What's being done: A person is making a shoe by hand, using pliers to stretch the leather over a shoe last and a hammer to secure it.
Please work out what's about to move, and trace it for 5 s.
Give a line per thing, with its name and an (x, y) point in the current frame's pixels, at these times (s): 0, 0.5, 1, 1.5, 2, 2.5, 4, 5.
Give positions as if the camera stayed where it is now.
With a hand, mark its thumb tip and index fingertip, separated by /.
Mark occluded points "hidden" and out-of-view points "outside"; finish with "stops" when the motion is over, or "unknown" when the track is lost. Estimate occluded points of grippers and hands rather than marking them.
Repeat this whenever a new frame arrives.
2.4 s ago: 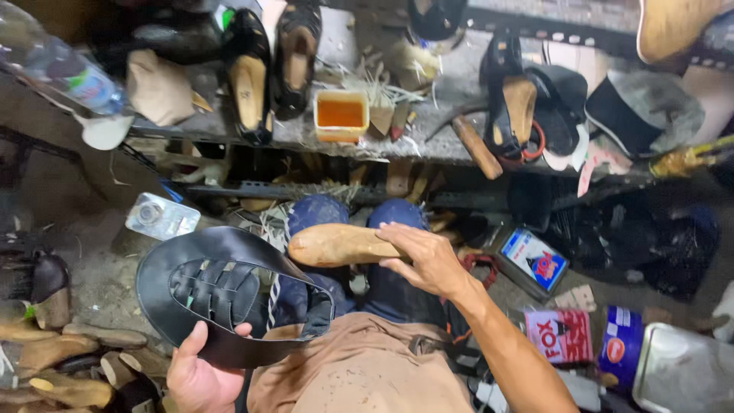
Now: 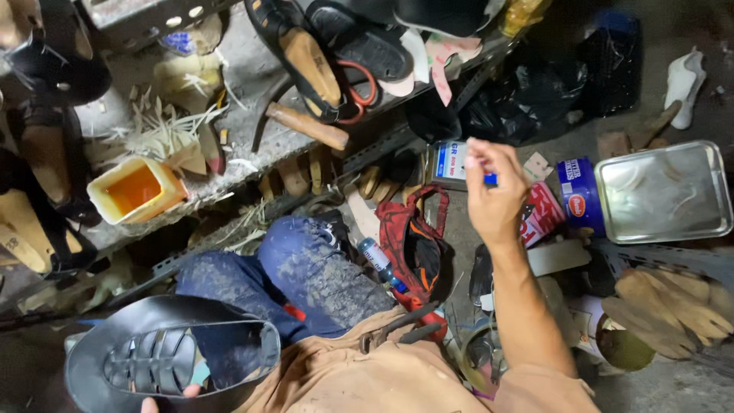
black leather shoe upper: hidden hidden hidden outside (160, 396) (220, 314) (243, 307) (239, 302)
wooden shoe last with insole: outside outside outside (244, 308) (167, 376) (167, 376) (218, 326) (231, 305)
right hand: (471, 163)/(471, 151) outside outside (303, 296)/(279, 270) outside/(276, 358) (314, 309)/(297, 288) (302, 293)/(287, 270) (306, 296)/(281, 253)

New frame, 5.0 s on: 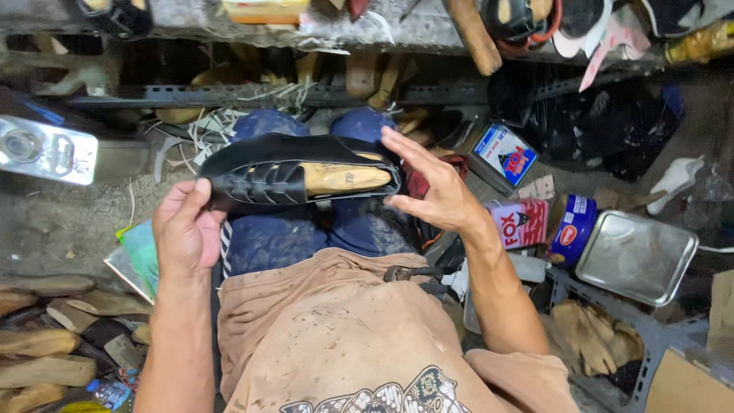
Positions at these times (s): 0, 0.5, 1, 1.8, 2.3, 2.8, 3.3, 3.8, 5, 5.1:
black leather shoe upper: (292, 174) (295, 173) (292, 174) (293, 172) (301, 168) (295, 174) (300, 172) (284, 176) (306, 172) (312, 171)
wooden shoe last with insole: (333, 178) (337, 176) (325, 180) (310, 187) (337, 176) (348, 175) (355, 177) (331, 184) (323, 185) (335, 181)
left hand: (206, 187)/(207, 191) (205, 180)/(205, 183) (212, 187)/(209, 188) (217, 174)/(222, 178) (216, 176)/(219, 179) (204, 185)/(210, 183) (198, 187)/(200, 186) (202, 188)/(205, 189) (231, 179)/(234, 180) (231, 178)/(231, 179)
right hand: (382, 206)/(384, 148) (370, 199)/(377, 167) (368, 195)/(369, 167) (369, 196)/(375, 165) (375, 199)/(385, 153) (397, 184)/(391, 167) (404, 209)/(406, 153) (482, 132)/(492, 102) (390, 204)/(393, 161) (392, 205)/(397, 158)

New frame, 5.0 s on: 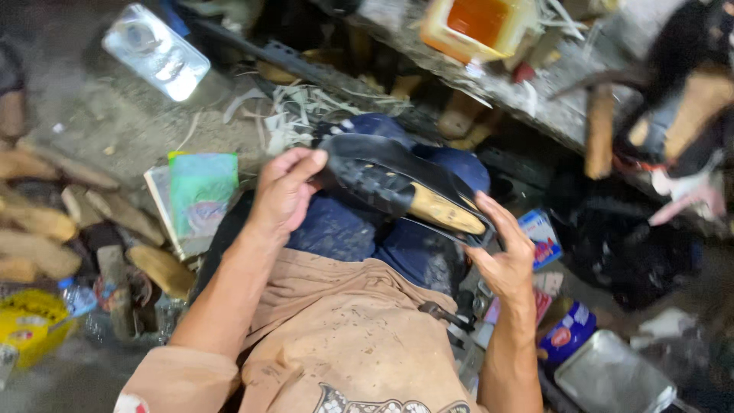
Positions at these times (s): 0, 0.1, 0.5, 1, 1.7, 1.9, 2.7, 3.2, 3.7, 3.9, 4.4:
black leather shoe upper: (396, 184) (402, 185) (399, 181) (404, 182) (401, 184) (401, 186) (517, 266) (502, 274) (474, 285) (390, 234) (348, 258)
wooden shoe last with insole: (436, 209) (438, 211) (424, 203) (429, 204) (441, 208) (448, 211) (488, 316) (475, 309) (443, 319) (362, 286) (329, 306)
left hand: (325, 160)/(324, 160) (324, 159)/(323, 159) (301, 151)/(305, 157) (309, 153)/(313, 159) (327, 158)/(328, 161) (333, 166)/(333, 170) (494, 346)/(523, 244) (477, 316)/(503, 278) (427, 332)/(445, 240) (314, 301)/(326, 222) (306, 374)/(287, 287)
right hand: (458, 245)/(480, 209) (460, 247)/(485, 208) (473, 246)/(500, 205) (473, 239)/(489, 219) (467, 238)/(484, 216) (450, 250)/(490, 214) (494, 309)/(522, 252) (475, 304)/(496, 267) (507, 335)/(520, 241) (457, 316)/(470, 234) (423, 284)/(431, 228)

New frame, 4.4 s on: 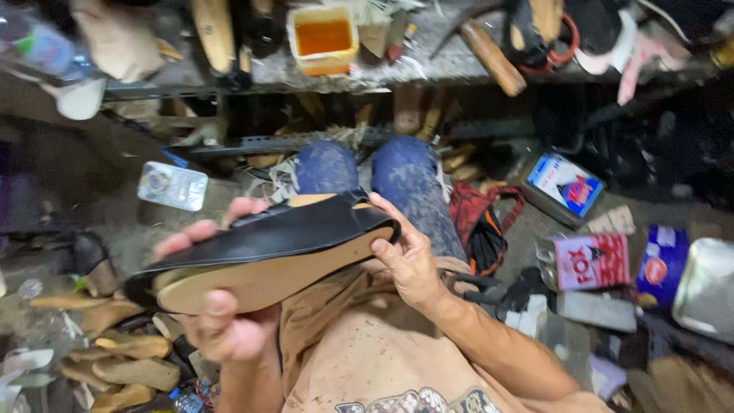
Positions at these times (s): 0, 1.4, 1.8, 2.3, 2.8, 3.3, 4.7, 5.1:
black leather shoe upper: (270, 235) (305, 202) (296, 219) (269, 217) (243, 170) (291, 142) (347, 249) (290, 222)
wooden shoe last with insole: (270, 275) (308, 219) (298, 233) (235, 186) (234, 196) (274, 159) (296, 205) (251, 189)
metal lasting pliers: (476, 287) (446, 274) (459, 233) (471, 216) (455, 229) (451, 237) (445, 300) (394, 257)
left hand: (221, 302)/(187, 245) (327, 228)/(319, 185) (323, 241)/(309, 195) (282, 235)/(298, 193) (257, 202)/(247, 167) (280, 171)/(271, 141) (369, 278)/(368, 224) (303, 242)/(310, 197)
right hand: (374, 247)/(374, 204) (436, 290)/(419, 276) (445, 260)/(440, 241) (454, 231)/(460, 221) (444, 243)/(446, 235) (447, 253)/(444, 242) (450, 342)/(431, 325) (401, 294)/(392, 261)

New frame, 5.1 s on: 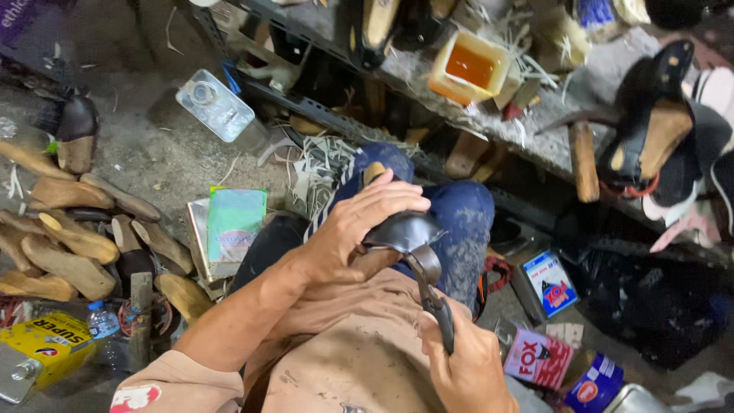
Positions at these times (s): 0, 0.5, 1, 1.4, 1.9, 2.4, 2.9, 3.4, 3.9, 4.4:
black leather shoe upper: (396, 227) (389, 202) (400, 193) (384, 154) (381, 179) (419, 249) (406, 217) (402, 179) (385, 204) (393, 249)
wooden shoe last with insole: (374, 178) (360, 156) (372, 152) (366, 177) (364, 203) (384, 189) (384, 176) (380, 200) (377, 196) (374, 191)
metal lasting pliers: (431, 293) (427, 271) (439, 266) (415, 212) (423, 245) (464, 324) (442, 279) (429, 240) (419, 271) (439, 324)
left hand: (401, 253)/(426, 215) (391, 230)/(414, 181) (398, 217)/(424, 177) (382, 187)/(404, 136) (381, 206)/(404, 160) (413, 265)/(442, 235) (406, 246)/(433, 200) (394, 211)/(425, 163) (398, 226)/(406, 178) (415, 275)/(419, 227)
right hand: (429, 332)/(431, 297) (418, 286)/(413, 274) (434, 291)/(420, 283) (409, 231)/(406, 226) (418, 280)/(410, 287) (459, 359)/(442, 322) (438, 311)/(431, 332) (422, 266)/(413, 252) (416, 290)/(410, 271) (440, 353)/(436, 318)

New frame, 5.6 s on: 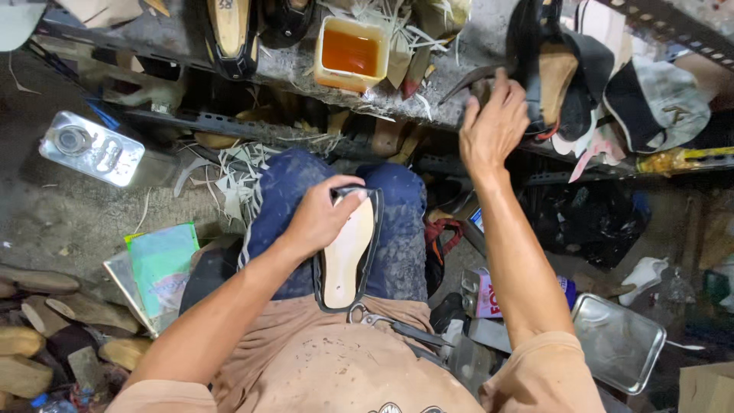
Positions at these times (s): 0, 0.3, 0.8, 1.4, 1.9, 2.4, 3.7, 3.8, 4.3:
black leather shoe upper: (365, 241) (373, 245) (379, 245) (373, 245) (375, 244) (368, 244) (377, 244) (376, 244) (372, 238)
wooden shoe last with insole: (346, 250) (354, 251) (359, 251) (355, 249) (358, 245) (353, 246) (361, 246) stops
wooden-handled hammer: (482, 98) (489, 93) (435, 156) (448, 216) (415, 231) (407, 298) stops
black strapped shoe on last: (548, 75) (548, 75) (548, 75) (548, 75) (548, 75) (552, 61) (585, 93) stops
red-handled scissors: (544, 132) (544, 132) (544, 132) (544, 132) (544, 132) (544, 132) (544, 92) (543, 89) (535, 100)
left hand: (367, 208)/(370, 195) (372, 210)/(373, 186) (375, 217)/(370, 185) (371, 213)/(380, 195) (351, 176)/(384, 189) (367, 198)/(374, 190) (371, 199)/(376, 192) (370, 199)/(376, 191) (370, 206)/(374, 188)
right hand: (469, 109)/(491, 81) (490, 103)/(500, 80) (417, 180)/(429, 177) (435, 212)/(429, 238) (399, 217)/(396, 222) (551, 146)/(534, 141) (553, 100)/(556, 89) (507, 106)/(507, 99) (467, 125)/(466, 126)

